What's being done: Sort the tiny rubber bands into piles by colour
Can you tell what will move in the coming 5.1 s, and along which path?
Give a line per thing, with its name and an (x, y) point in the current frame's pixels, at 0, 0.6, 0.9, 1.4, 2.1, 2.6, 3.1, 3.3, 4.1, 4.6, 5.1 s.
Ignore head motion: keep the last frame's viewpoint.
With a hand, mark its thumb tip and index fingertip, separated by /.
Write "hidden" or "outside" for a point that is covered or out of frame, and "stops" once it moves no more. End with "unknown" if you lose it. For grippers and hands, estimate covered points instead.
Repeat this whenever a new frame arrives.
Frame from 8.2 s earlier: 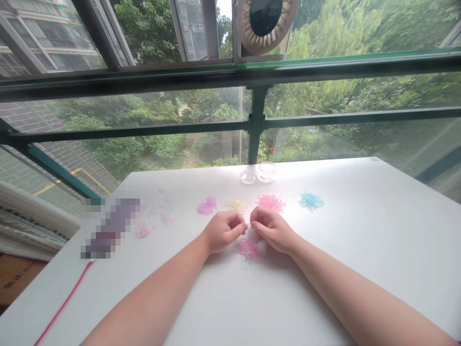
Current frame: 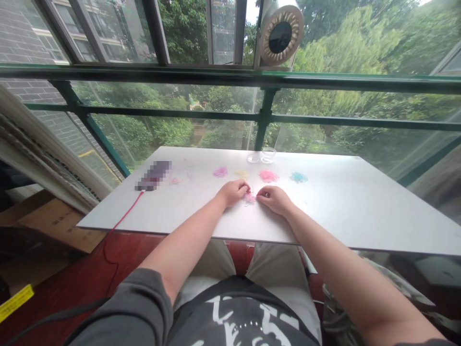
left hand: (246, 189)/(250, 191) (246, 207)/(244, 208) (247, 205)/(246, 206) (243, 195)/(242, 198) (246, 198)/(245, 199) (247, 198)/(244, 200) (247, 197)/(244, 199) (247, 198)/(246, 199) (246, 199)/(245, 199) (247, 200)/(246, 201) (247, 202)/(246, 203)

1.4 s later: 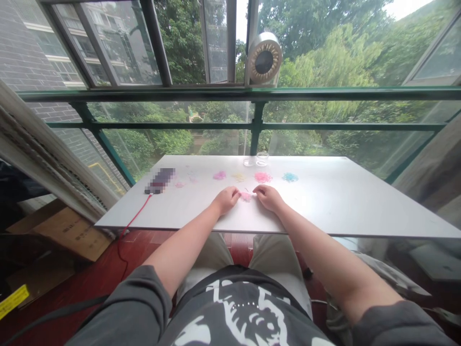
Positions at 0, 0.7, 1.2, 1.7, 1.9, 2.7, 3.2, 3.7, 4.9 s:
right hand: (258, 193)/(253, 194) (246, 197)/(245, 197) (248, 196)/(248, 198) (252, 194)/(253, 196) (250, 196)/(251, 197) (252, 195)/(252, 197) (247, 197)/(247, 198) stops

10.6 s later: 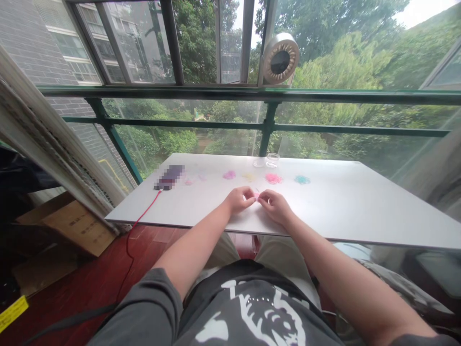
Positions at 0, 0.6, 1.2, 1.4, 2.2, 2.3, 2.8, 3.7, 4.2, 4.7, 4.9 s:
right hand: (260, 200)/(259, 202) (267, 195)/(265, 197) (267, 193)/(265, 196) (267, 194)/(265, 196) (264, 197)/(262, 198) stops

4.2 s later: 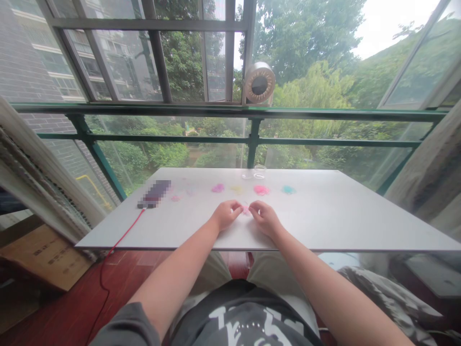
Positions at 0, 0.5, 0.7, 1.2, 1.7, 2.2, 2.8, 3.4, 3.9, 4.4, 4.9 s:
tiny blue rubber band: hidden hidden hidden (244, 212) (247, 210) (261, 205) (292, 190) hidden hidden hidden hidden
tiny pink rubber band: hidden hidden hidden hidden hidden hidden hidden hidden (249, 208) (245, 202) (245, 199)
left hand: (243, 209)/(243, 211) (242, 210)/(242, 213) (242, 211)/(242, 213) (242, 211)/(242, 214) (243, 211)/(241, 214) (242, 212)/(241, 215) (242, 212)/(241, 215) (242, 214)/(243, 204) (240, 214)/(244, 208) (232, 206)/(239, 203) (240, 207)/(241, 203)
right hand: (251, 210)/(249, 212) (252, 210)/(249, 212) (252, 211)/(249, 210) (247, 214)/(247, 213) (250, 212)/(248, 213) (265, 206)/(262, 206) (295, 192)/(291, 189) (258, 216)/(255, 210) (253, 208)/(251, 210) (248, 203)/(247, 203) (246, 199)/(248, 201)

